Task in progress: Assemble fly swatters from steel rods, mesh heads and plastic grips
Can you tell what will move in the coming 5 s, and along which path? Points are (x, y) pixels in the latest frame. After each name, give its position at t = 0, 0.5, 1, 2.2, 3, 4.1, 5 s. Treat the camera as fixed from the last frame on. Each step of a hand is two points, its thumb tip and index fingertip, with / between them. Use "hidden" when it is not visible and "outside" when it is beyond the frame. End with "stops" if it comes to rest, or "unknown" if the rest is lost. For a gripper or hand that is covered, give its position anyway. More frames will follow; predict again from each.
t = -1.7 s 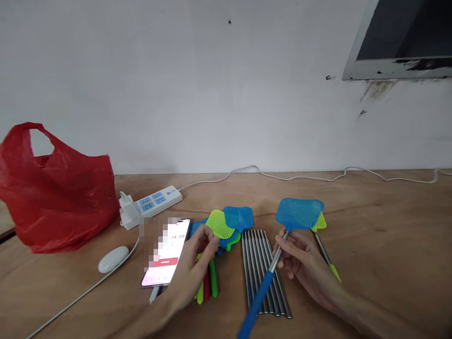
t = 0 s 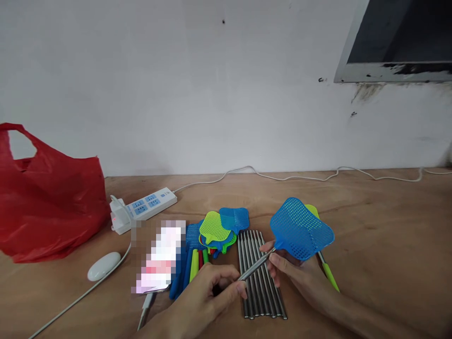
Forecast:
blue fly swatter: (260, 262) (265, 264) (272, 268) (275, 267) (265, 268) (293, 260) (289, 261)
left hand: (251, 282)/(239, 306) (239, 298)/(221, 324) (248, 291)/(246, 307) (242, 299)/(236, 319) (241, 292)/(242, 306) (237, 271)/(234, 293) (231, 273)/(232, 287)
right hand: (268, 255)/(262, 255) (286, 238)/(286, 243) (278, 251)/(273, 255) (298, 236)/(283, 246) (282, 244)/(270, 253) (282, 232)/(291, 241) (312, 239)/(301, 232)

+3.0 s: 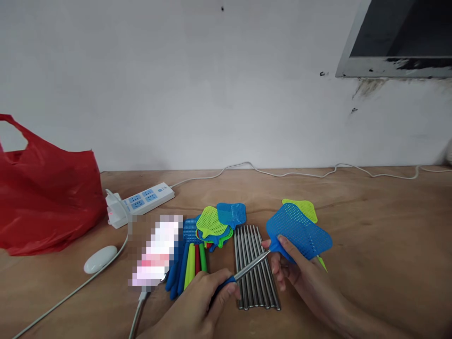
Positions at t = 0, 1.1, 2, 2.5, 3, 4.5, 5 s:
blue fly swatter: (256, 262) (286, 254) (282, 255) stops
lime green fly swatter: (319, 257) (319, 257) (318, 252) (304, 251) (296, 251) (294, 256) (294, 256)
left hand: (235, 285)/(236, 298) (232, 265)/(228, 285) (226, 267)/(227, 280) (227, 269)/(229, 280) (227, 268)/(229, 278) (212, 244)/(213, 234) (216, 248)/(219, 234)
right hand: (277, 238)/(265, 248) (278, 228)/(287, 237) (307, 235)/(297, 228) (297, 235)/(289, 233) (288, 232)/(286, 236) (269, 249)/(269, 253) (269, 249)/(264, 249)

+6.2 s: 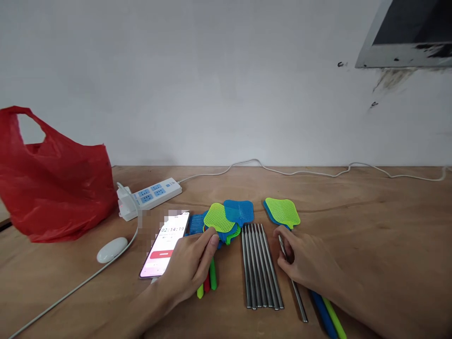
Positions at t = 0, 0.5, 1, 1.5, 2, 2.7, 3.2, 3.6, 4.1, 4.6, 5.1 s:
steel rod: (292, 279) (293, 277) (292, 277) (292, 277) (281, 249) (270, 233) (269, 241) (266, 255) (291, 244) (304, 246) (300, 253)
blue plastic grip: hidden (190, 265) (190, 265) (198, 260) (232, 264) (223, 262) (226, 265) (229, 272) (280, 284) (320, 300) (321, 305)
blue mesh head: (239, 211) (239, 211) (239, 211) (239, 211) (239, 211) (239, 211) (239, 211) (239, 211) (239, 211) (239, 211) (246, 235)
left hand: (216, 238)/(212, 255) (190, 242)/(191, 234) (189, 268)/(190, 232) (200, 259)/(217, 238) (243, 267)/(252, 255) (238, 257)/(245, 256) (241, 262)/(248, 260) (244, 271)/(255, 265) (237, 258)/(243, 245) (241, 241)/(243, 222) (247, 255)/(242, 221)
right hand: (285, 253)/(277, 243) (284, 253)/(275, 244) (282, 255)/(274, 250) (282, 255)/(273, 246) (285, 227)/(280, 222) (291, 219)/(283, 226) (283, 231)/(275, 233) (270, 257)/(269, 252) (291, 222)/(286, 231) (294, 220)/(294, 242) (286, 225)/(288, 245)

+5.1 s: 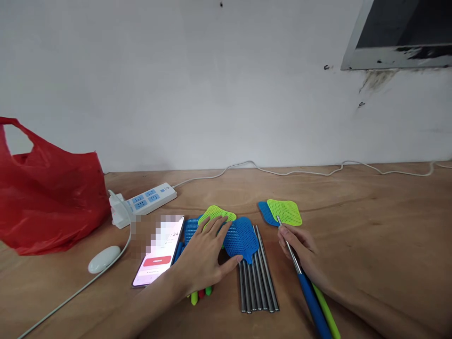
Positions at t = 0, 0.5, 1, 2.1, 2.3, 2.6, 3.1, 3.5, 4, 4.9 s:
steel rod: (292, 254) (294, 256) (288, 273) (290, 281) (289, 283) (290, 284) (290, 281) (284, 261) (260, 258) (249, 252)
blue plastic grip: (314, 306) (317, 307) (337, 315) (333, 315) (333, 316) (333, 316) (331, 317) (290, 305) (231, 299) (218, 275)
blue mesh head: (240, 238) (239, 240) (234, 229) (226, 236) (228, 239) (231, 242) (233, 233) (276, 204) (294, 212) (289, 218)
left hand: (242, 259)/(236, 224) (240, 264)/(233, 236) (238, 253)/(224, 231) (218, 231)/(216, 211) (220, 234)/(218, 212) (222, 239)/(221, 215) (213, 228)/(212, 208) (225, 238)/(231, 245) (247, 272)/(244, 283) (243, 264)/(227, 284)
right hand: (279, 227)/(282, 246) (280, 226)/(284, 250) (264, 249)/(267, 272) (259, 261)/(261, 283) (259, 263)/(259, 285) (258, 264)/(259, 285) (262, 253)/(260, 275) (277, 227)/(273, 236) (273, 238)/(268, 237) (323, 209)/(320, 200)

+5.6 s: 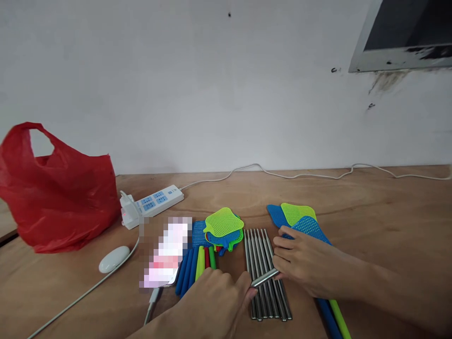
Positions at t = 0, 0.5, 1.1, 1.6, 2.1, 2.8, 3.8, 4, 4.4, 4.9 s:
steel rod: (263, 279) (261, 273) (256, 269) (249, 280) (257, 265) (287, 242) (295, 274) stops
blue plastic grip: (228, 297) (217, 299) (206, 290) (221, 291) (226, 277) (275, 289) (315, 320) stops
blue mesh head: (307, 237) (319, 229) (328, 239) (304, 260) (312, 246) (300, 193) (273, 221) stops
lime green plastic grip: (201, 262) (201, 262) (201, 262) (201, 262) (201, 262) (201, 262) (201, 262) (201, 262) (201, 262) (203, 293)
left hand: (255, 289)/(241, 304) (236, 292)/(227, 301) (212, 300)/(216, 289) (227, 296)/(225, 299) (229, 284)/(226, 291) (245, 269)/(238, 290) (214, 235)/(217, 225) (210, 231)/(215, 225) (214, 234)/(210, 243) (218, 244)/(212, 258)
right hand: (277, 270)/(283, 271) (294, 258)/(292, 255) (317, 235)/(310, 230) (289, 257)/(284, 251) (298, 236)/(297, 235) (292, 219)/(286, 231) (286, 241)/(293, 250) (283, 242)/(287, 251) (278, 251)/(285, 260) (277, 256)/(283, 261)

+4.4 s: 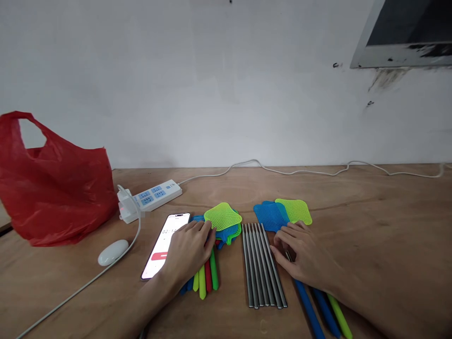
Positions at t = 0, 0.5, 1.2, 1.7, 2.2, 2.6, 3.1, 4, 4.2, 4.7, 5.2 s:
lime green plastic grip: (203, 281) (203, 284) (215, 302) (229, 293) (226, 267) (231, 259) (225, 248) (228, 262) (228, 262) (227, 260) (229, 265)
steel rod: (274, 266) (274, 266) (274, 266) (276, 268) (276, 269) (280, 269) (288, 247) (275, 234) (273, 234) (273, 235) (269, 247)
left hand: (213, 228)/(209, 237) (218, 237)/(211, 251) (239, 275)/(240, 282) (247, 264)/(234, 260) (245, 269)/(236, 262) (241, 260)/(241, 269) (230, 251)/(234, 264) (241, 262)/(245, 270) (242, 262)/(246, 272) (241, 259)/(242, 271) (242, 263)/(243, 274)
right hand: (275, 244)/(281, 252) (273, 249)/(280, 254) (273, 250)/(280, 255) (273, 255)/(280, 257) (274, 255)/(280, 258) (278, 254)/(285, 261) (280, 232)/(288, 242) (282, 226)/(271, 234) (280, 231)/(271, 231) (286, 225)/(283, 229) (269, 245)/(267, 246)

